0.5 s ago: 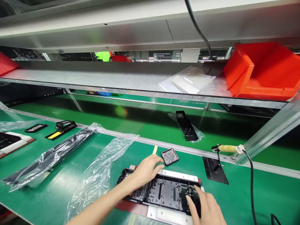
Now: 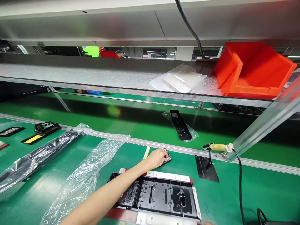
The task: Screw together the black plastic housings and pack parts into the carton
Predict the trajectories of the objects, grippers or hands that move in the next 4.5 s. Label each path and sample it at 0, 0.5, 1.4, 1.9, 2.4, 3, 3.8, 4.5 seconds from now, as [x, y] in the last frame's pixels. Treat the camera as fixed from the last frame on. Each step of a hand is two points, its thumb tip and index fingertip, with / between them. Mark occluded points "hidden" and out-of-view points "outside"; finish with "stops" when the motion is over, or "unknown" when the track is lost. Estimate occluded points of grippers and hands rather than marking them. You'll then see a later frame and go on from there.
yellow-handled soldering iron: [218, 148] [218, 148] [218, 146] [268, 180] [255, 216] [206, 207] [187, 198] [183, 199]
left hand: [168, 159]/[166, 158] [168, 159]/[165, 161] [167, 176]/[167, 181] [173, 202]/[172, 208] [167, 206]/[173, 204] [159, 210]/[170, 202] [161, 211]/[166, 201] [154, 198]/[161, 192]

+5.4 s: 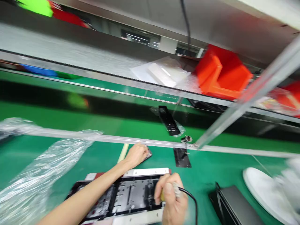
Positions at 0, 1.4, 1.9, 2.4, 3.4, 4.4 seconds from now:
left hand: [146, 152]/[145, 157] [151, 181]/[151, 187] [145, 186]/[151, 187] [140, 152]/[139, 157] [129, 184]/[129, 186] [123, 207]/[133, 201]
right hand: [168, 182]/[162, 194] [172, 183]/[169, 195] [171, 183]/[168, 195] [171, 185]/[168, 198] stops

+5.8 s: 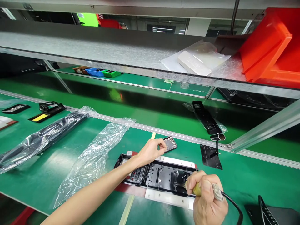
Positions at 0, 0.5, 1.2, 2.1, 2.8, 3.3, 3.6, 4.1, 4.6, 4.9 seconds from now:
yellow-handled soldering iron: [199, 189] [198, 189] [197, 188] [195, 183] [191, 176] [193, 175] [194, 176] [192, 176] [194, 179] [194, 181]
left hand: [164, 148]/[166, 150] [162, 167]/[163, 172] [157, 171]/[163, 170] [159, 169]/[165, 164] [155, 163]/[160, 159] stops
right hand: [204, 178]/[200, 189] [203, 179]/[200, 189] [203, 178]/[200, 189] [199, 171]/[197, 183] [200, 167]/[191, 175] [199, 164]/[192, 174] [200, 165]/[192, 175] [196, 168]/[187, 175] [197, 168]/[189, 181] [195, 167]/[192, 184]

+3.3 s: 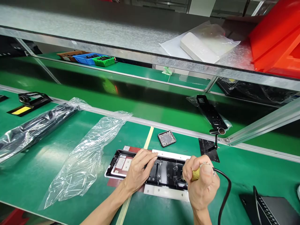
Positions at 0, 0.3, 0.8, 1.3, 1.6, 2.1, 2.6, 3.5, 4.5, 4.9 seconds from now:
yellow-handled soldering iron: [196, 173] [197, 174] [195, 174] [197, 178] [197, 179] [200, 181] [202, 180] stops
right hand: [204, 161]/[195, 171] [204, 162]/[195, 173] [199, 165]/[189, 173] [201, 166]/[192, 179] [200, 165]/[196, 182] [206, 168]/[197, 187] [208, 163]/[201, 184] [206, 164]/[199, 184] stops

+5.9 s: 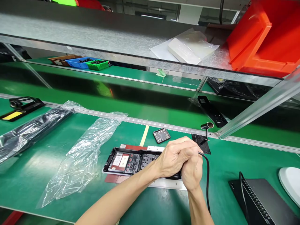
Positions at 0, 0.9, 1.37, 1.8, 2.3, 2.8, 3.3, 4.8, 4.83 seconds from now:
left hand: [194, 152]/[204, 157] [188, 149]/[197, 155] [189, 148]/[198, 156] [189, 147]/[199, 155] [188, 147]/[198, 157] stops

